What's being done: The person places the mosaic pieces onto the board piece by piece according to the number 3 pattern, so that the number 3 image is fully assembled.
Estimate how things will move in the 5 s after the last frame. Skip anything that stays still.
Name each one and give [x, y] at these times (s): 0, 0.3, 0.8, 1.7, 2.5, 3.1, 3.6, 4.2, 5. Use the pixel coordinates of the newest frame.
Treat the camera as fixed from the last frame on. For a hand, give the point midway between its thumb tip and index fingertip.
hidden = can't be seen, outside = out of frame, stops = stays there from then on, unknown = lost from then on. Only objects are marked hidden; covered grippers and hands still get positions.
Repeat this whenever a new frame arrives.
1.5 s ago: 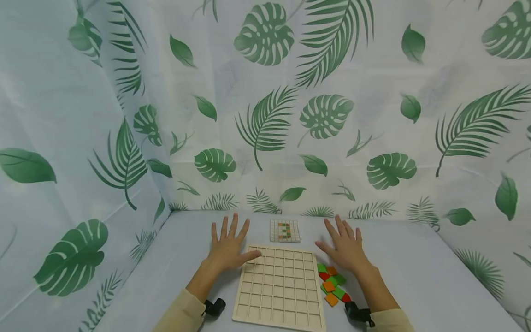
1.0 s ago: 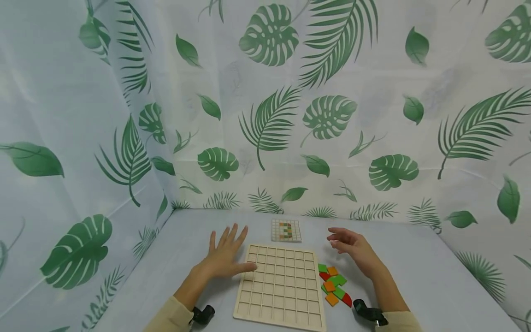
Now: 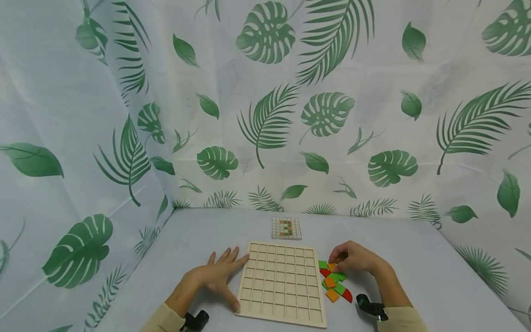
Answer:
orange square tile: [333, 267] [334, 267] [328, 234] [289, 226] [274, 241] [273, 249] [273, 254] stops
right hand: [339, 266] [340, 266] [335, 232] [297, 227] [281, 242] [281, 249] [280, 254] [280, 256] [282, 248]

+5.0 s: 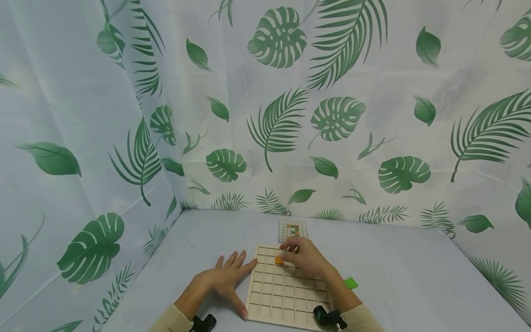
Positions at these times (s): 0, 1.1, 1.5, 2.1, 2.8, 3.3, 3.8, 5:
green square tile: [332, 271] [332, 271] [332, 271] [332, 271] [331, 270] [332, 269] [334, 248] [296, 232]
right hand: [289, 252] [328, 241] [333, 247] [336, 257] [339, 269] [340, 270] [341, 247] [305, 233]

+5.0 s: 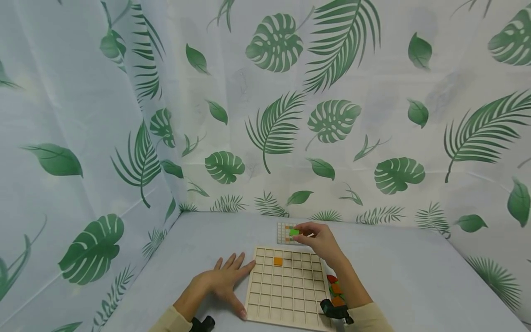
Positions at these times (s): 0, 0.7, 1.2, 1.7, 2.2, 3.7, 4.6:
green square tile: [294, 232] [286, 240] [285, 252] [286, 258] [287, 261] stops
right hand: [303, 233] [294, 241] [294, 251] [294, 258] [295, 260] [300, 251] [322, 243]

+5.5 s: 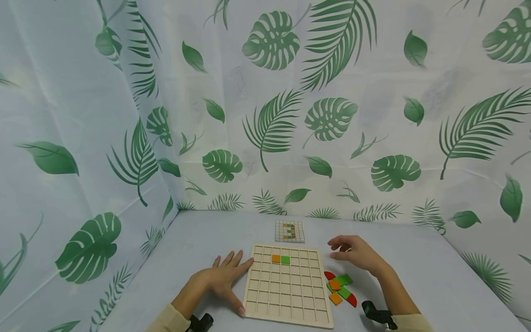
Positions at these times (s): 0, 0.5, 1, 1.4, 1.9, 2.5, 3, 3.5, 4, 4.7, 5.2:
red quarter-circle tile: [329, 275] [329, 275] [327, 274] [327, 273] [327, 267] [324, 255] [317, 235] [300, 229] [296, 240] [294, 251] [295, 256]
right hand: [337, 249] [335, 266] [333, 274] [334, 274] [333, 267] [331, 252] [323, 233] [308, 226] [305, 236] [301, 247] [301, 251]

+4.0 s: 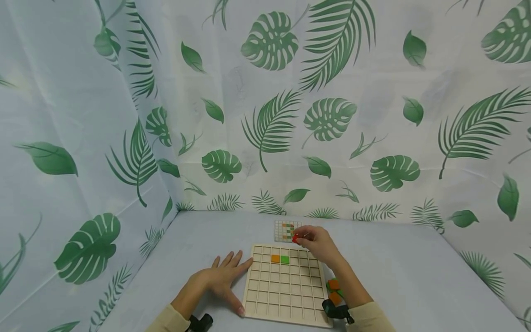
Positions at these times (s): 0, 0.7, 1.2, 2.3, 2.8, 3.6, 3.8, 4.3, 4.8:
red quarter-circle tile: [295, 240] [293, 251] [294, 256] [294, 260] stops
right hand: [304, 236] [300, 247] [300, 251] [301, 257] [300, 260] [300, 258] [301, 253] [308, 248] [321, 250]

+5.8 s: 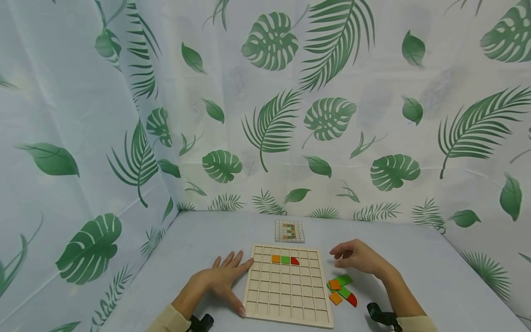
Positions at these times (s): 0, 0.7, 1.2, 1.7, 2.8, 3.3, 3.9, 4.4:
green square tile: [346, 279] [346, 279] [346, 279] [345, 279] [343, 255] [341, 248] [326, 235] [305, 229]
right hand: [339, 259] [347, 264] [351, 275] [353, 279] [348, 254] [348, 249] [332, 237] [313, 230]

